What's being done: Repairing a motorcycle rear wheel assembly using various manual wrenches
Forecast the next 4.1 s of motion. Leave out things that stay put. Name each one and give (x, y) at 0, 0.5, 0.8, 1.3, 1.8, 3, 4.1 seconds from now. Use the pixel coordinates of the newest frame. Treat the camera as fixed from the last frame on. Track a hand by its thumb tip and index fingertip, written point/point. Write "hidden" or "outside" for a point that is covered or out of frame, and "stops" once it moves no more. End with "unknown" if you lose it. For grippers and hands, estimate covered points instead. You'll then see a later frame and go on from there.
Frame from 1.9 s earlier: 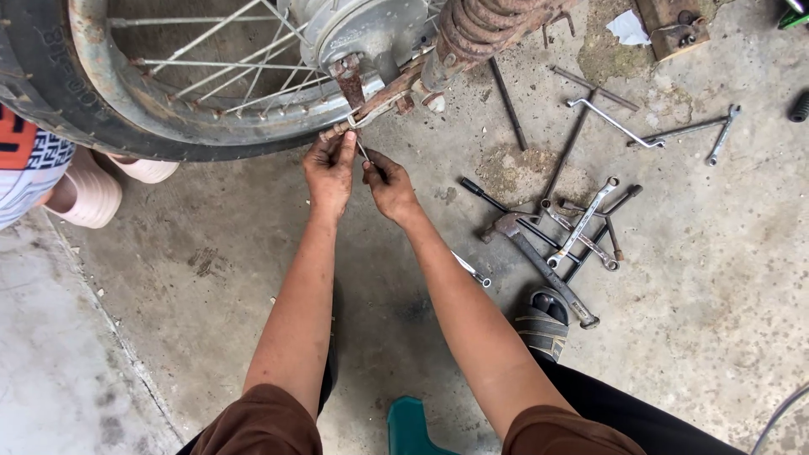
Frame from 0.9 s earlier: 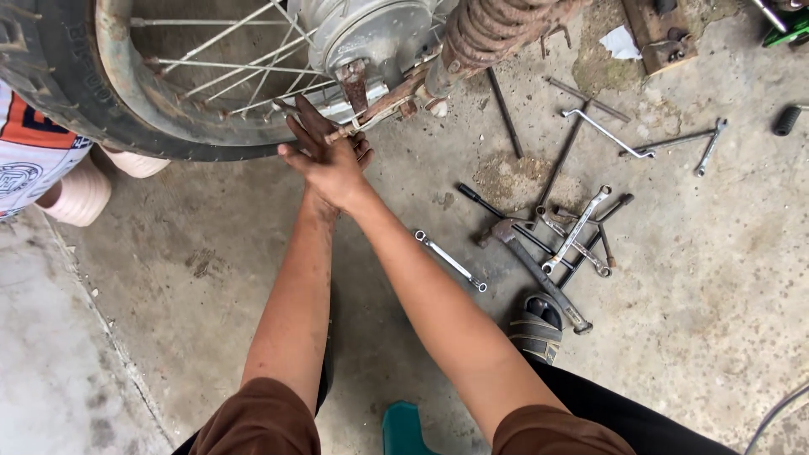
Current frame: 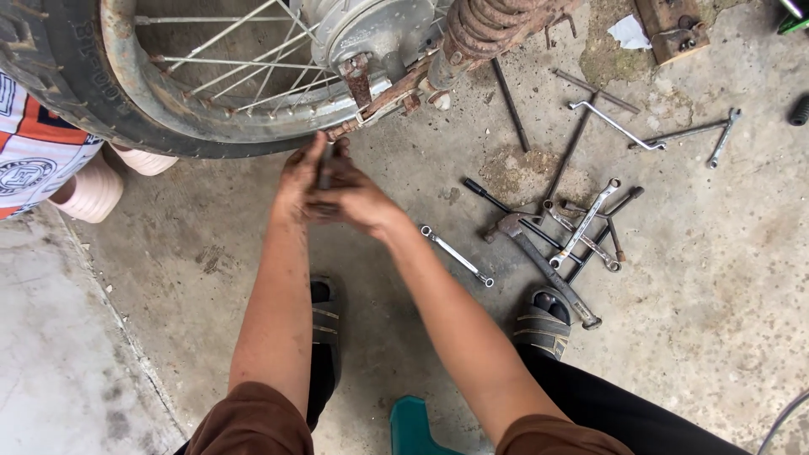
small thin silver wrench: hidden (375, 147) (376, 147) (369, 161) (362, 150) (311, 157) (652, 134)
left hand: (322, 134)/(333, 137) (369, 128)/(361, 126) (368, 126)/(362, 126) (361, 121)/(361, 126) (358, 120)/(356, 124) (306, 142)/(299, 150) outside
right hand: (315, 192)/(317, 164) (382, 157)/(376, 159) (383, 159)/(379, 161) (370, 163)/(375, 151) (358, 158)/(367, 149) (326, 208)/(335, 197) (665, 92)/(657, 86)

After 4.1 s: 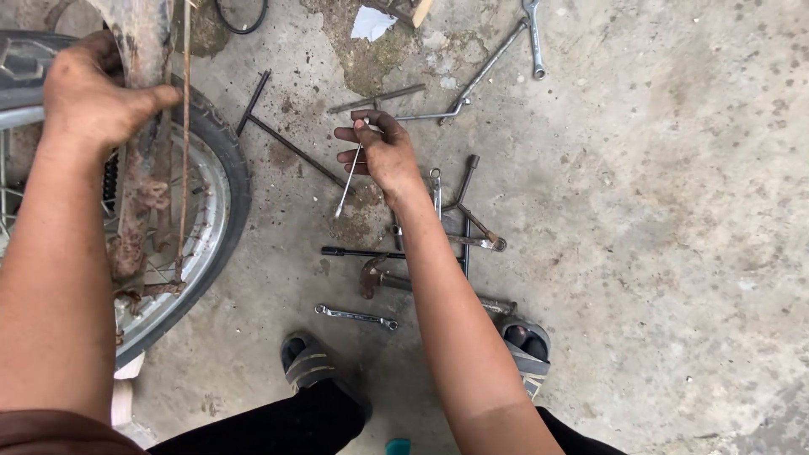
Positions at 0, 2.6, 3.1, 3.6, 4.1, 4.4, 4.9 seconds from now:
small thin silver wrench: (350, 177) (377, 227) stops
large tarnished offset ring wrench: (455, 239) (443, 246) (441, 259) (394, 294) (275, 129) (228, 128) (172, 152)
long shiny double ring wrench: (436, 202) (436, 202) (436, 202) (400, 207) (374, 200) stops
right hand: (356, 121)/(353, 117) (465, 249)/(475, 227) (456, 268)/(465, 266) (400, 283)/(382, 280) (281, 145)/(277, 130) (225, 154)/(234, 135) (168, 147)/(182, 124)

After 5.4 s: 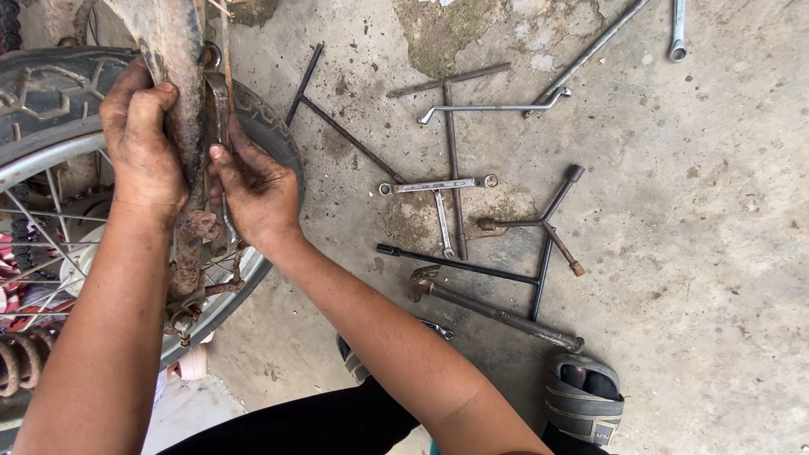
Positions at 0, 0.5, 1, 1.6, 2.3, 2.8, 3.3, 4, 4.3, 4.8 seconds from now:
large tarnished offset ring wrench: (222, 147) (263, 100) (325, 137) (221, 74) (159, 95) (166, 90) (325, 163) (412, 330) stops
left hand: (165, 92)/(176, 68) (170, 87)/(182, 71) (161, 80)/(174, 56) (128, 37)/(198, 30) (137, 37)/(186, 76) (119, 58)/(191, 86) (203, 179)/(164, 134) (252, 373)/(248, 354) (224, 422)/(226, 388) (246, 409)/(243, 379)
right hand: (215, 155)/(227, 122) (271, 122)/(263, 94) (306, 151)/(311, 154) (235, 91)/(224, 54) (240, 26)/(243, 56) (244, 34)/(249, 53) (348, 149)/(358, 150) (321, 251)/(335, 237) (256, 238)/(264, 233) (272, 219)/(280, 209)

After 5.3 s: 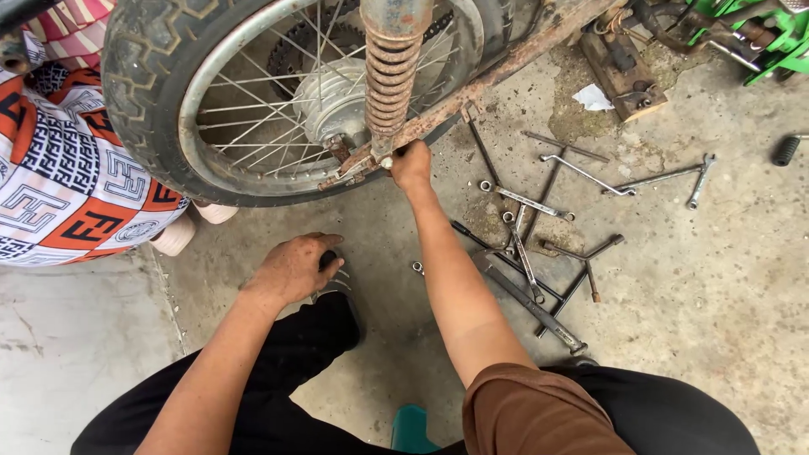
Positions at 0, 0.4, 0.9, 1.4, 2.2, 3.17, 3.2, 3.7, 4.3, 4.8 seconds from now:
left hand: (340, 262)/(342, 240) (340, 263)/(345, 241) (340, 265)/(342, 242) (343, 231)/(338, 213) (378, 199)/(346, 153) (373, 202)/(342, 156) stops
right hand: (388, 157)/(393, 155) (386, 164)/(394, 162) (386, 157)/(388, 157) (386, 154)/(394, 153) (385, 152)/(387, 149) (383, 158)/(392, 154) (383, 158)/(391, 155) (381, 158)/(391, 152) (381, 160)/(390, 153) (396, 174)/(398, 173)

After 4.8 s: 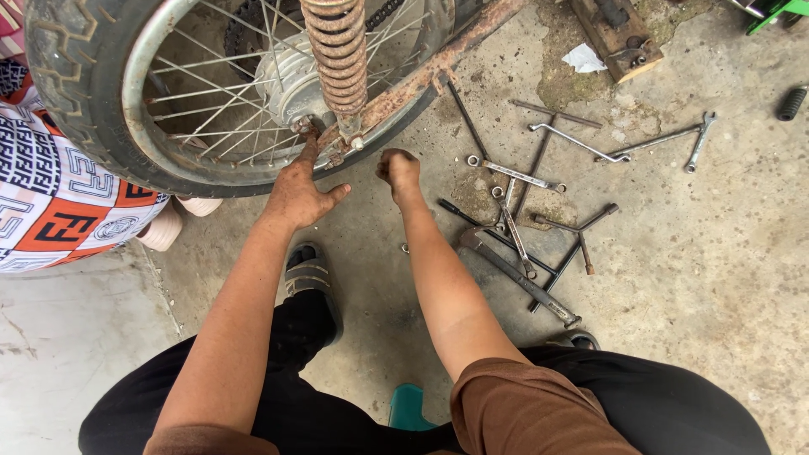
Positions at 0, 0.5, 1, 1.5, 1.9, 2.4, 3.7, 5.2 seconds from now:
small thin silver wrench: (507, 200) (507, 200) (507, 200) (507, 200) (507, 200) (507, 200) (452, 193) (352, 196)
short chrome double ring wrench: (406, 248) (406, 248) (406, 248) (406, 248) (406, 248) (413, 278) (432, 283) (432, 283)
rusty claw hammer: (517, 274) (517, 274) (517, 274) (505, 273) (488, 267) (480, 269) stops
left hand: (351, 188)/(314, 137) (347, 190)/(315, 139) (305, 177)/(305, 176) (338, 183)/(328, 169) (335, 172)/(334, 158) (345, 174)/(343, 156) (333, 182)/(335, 168) (343, 174)/(340, 172)
right hand: (380, 155)/(381, 153) (373, 130)/(365, 143) (398, 181)/(397, 192) (478, 239)/(485, 224) (485, 265)/(496, 255) (444, 286)/(449, 269) (452, 207)/(463, 209) (357, 193)/(349, 194)

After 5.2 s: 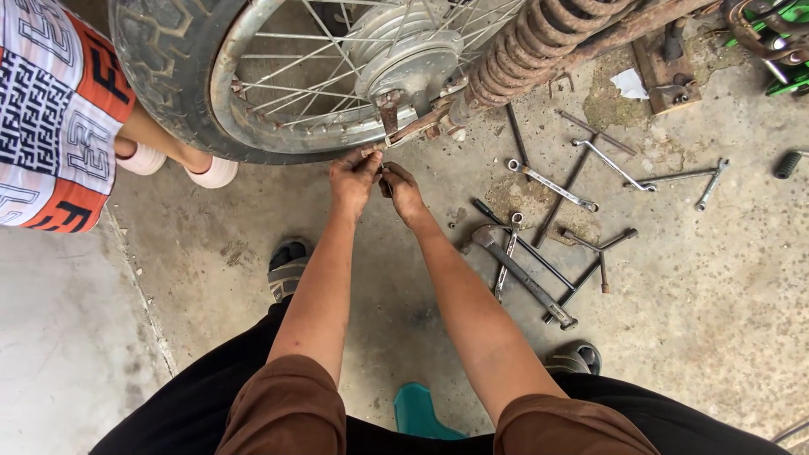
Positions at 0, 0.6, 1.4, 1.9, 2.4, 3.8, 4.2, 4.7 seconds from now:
right hand: (385, 171)/(375, 171) (383, 183)/(392, 174) (386, 197)/(383, 181) (367, 186)/(371, 193) (379, 196)/(378, 194) (374, 199)/(377, 199) (366, 188)/(371, 202) (369, 198)/(365, 209)

